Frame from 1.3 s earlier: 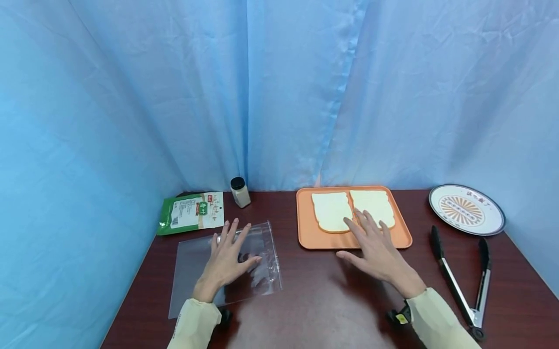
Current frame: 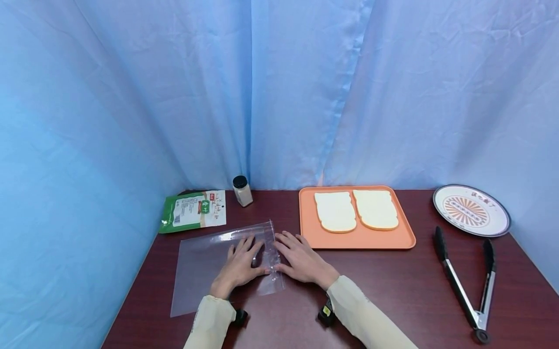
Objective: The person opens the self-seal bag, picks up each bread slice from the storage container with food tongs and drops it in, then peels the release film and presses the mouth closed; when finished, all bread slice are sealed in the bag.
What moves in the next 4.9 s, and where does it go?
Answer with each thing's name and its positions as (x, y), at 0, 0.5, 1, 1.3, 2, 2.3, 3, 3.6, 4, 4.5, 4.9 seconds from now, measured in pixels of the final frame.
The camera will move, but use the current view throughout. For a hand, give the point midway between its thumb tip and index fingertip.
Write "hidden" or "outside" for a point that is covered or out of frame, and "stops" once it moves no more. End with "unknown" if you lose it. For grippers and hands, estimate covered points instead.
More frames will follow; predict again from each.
left hand: (272, 253) (272, 252) (271, 252) (270, 251) (269, 250) (267, 248) (263, 242) stops

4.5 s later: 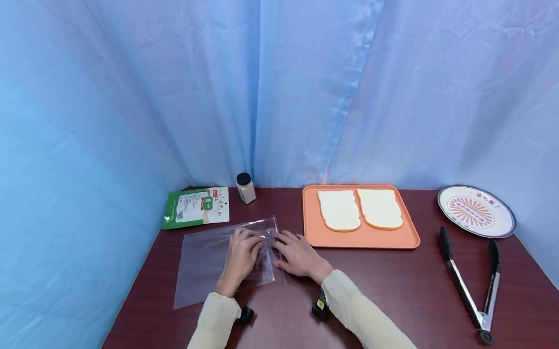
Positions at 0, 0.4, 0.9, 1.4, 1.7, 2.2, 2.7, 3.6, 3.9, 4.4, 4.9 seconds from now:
black-tipped metal food tongs: (474, 284) (474, 284) (474, 284) (474, 284) (474, 284) (475, 285) (475, 284) (479, 284) (481, 279) (457, 266) (417, 260)
right hand: (277, 252) (277, 249) (299, 248) (366, 240) (428, 243) (482, 262) (479, 270) (480, 276) (483, 271) (458, 257) (420, 251)

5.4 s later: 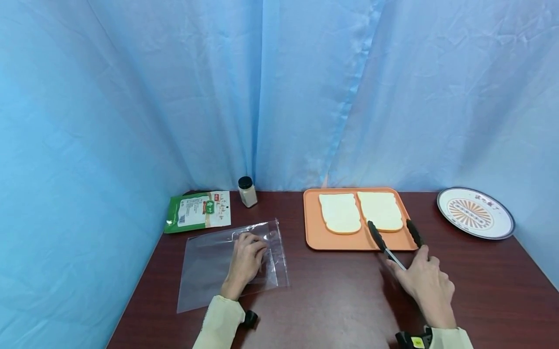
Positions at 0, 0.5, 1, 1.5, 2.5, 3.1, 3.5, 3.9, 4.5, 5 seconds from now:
black-tipped metal food tongs: (406, 256) (402, 249) (402, 248) (408, 251) (412, 258) (379, 262) (364, 263) (357, 264) (344, 261) (334, 260)
white bread slice: (380, 211) (380, 211) (381, 210) (382, 208) (365, 210) (324, 234) (308, 245) (300, 252) (287, 254) (277, 256)
right hand: (409, 251) (403, 247) (403, 247) (409, 247) (410, 255) (383, 264) (368, 266) (360, 266) (347, 263) (337, 262)

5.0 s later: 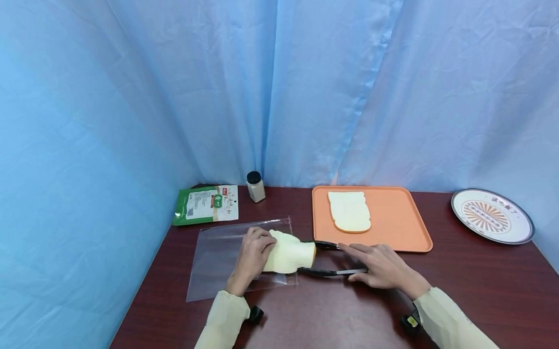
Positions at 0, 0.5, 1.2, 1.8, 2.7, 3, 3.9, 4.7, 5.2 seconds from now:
black-tipped metal food tongs: (342, 260) (332, 258) (318, 256) (310, 256) (298, 253) (293, 253) (290, 253) (312, 255) (334, 259)
white bread slice: (285, 253) (275, 255) (264, 254) (256, 253) (245, 253) (241, 253) stops
right hand: (345, 261) (334, 259) (321, 256) (314, 256) (302, 253) (298, 252) (295, 254) (317, 255) (338, 259)

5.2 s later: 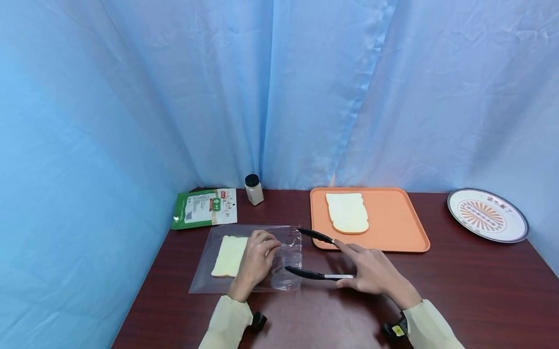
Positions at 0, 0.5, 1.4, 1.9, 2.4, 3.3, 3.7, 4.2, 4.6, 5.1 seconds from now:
black-tipped metal food tongs: (333, 260) (355, 262) (376, 255) (370, 253) (365, 252) (369, 250) (372, 249) (377, 250) (384, 253) (389, 265)
right hand: (337, 260) (360, 262) (381, 255) (374, 256) (367, 253) (371, 253) (375, 252) (381, 253) (386, 254) (392, 265)

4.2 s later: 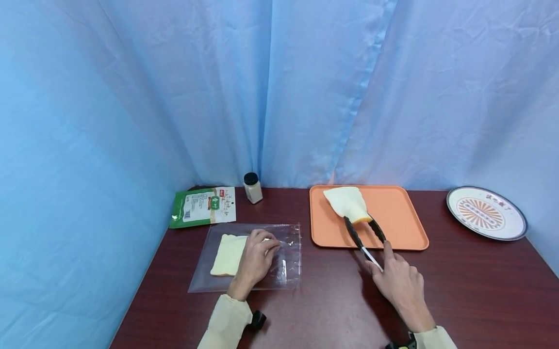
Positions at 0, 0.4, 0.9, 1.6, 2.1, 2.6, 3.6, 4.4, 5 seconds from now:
black-tipped metal food tongs: (376, 248) (383, 251) (389, 264) (387, 282) (379, 287) (365, 285) (333, 268) (317, 259) (303, 256)
white bread slice: (348, 205) (346, 205) (345, 217) (330, 243) (319, 255) (305, 260) (276, 256) (259, 252) (246, 252)
right hand: (380, 252) (386, 253) (391, 264) (390, 284) (382, 289) (369, 285) (336, 269) (321, 259) (308, 257)

